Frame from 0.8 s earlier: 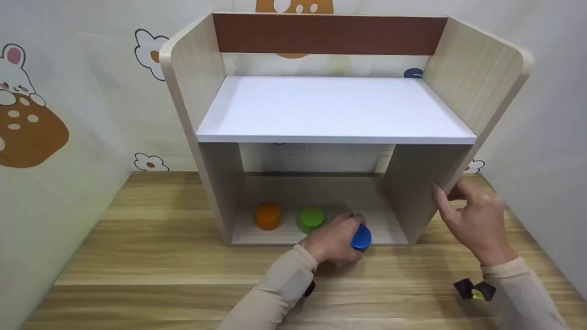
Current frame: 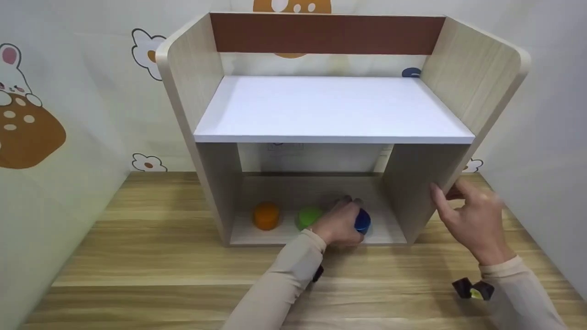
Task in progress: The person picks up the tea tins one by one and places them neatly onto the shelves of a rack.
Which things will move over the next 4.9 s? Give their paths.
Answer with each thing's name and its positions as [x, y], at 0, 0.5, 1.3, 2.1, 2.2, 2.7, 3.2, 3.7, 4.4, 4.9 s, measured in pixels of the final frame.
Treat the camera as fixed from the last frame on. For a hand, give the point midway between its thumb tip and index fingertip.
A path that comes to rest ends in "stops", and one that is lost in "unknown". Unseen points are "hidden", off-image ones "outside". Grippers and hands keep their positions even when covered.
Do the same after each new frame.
left hand: [357, 226] [354, 223] [357, 223] [354, 223] [355, 224] [354, 223] [355, 222] [352, 220] [324, 218] [304, 218]

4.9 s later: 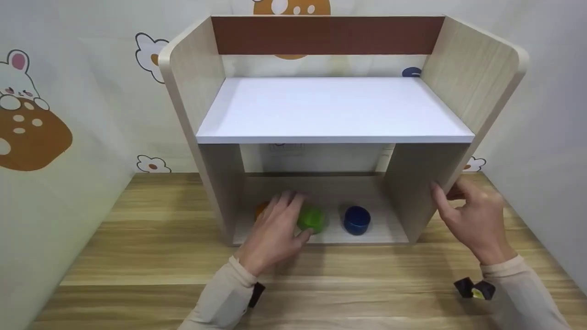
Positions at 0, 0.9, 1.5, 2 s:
left hand: [306, 218] [258, 194] [208, 176] [163, 165]

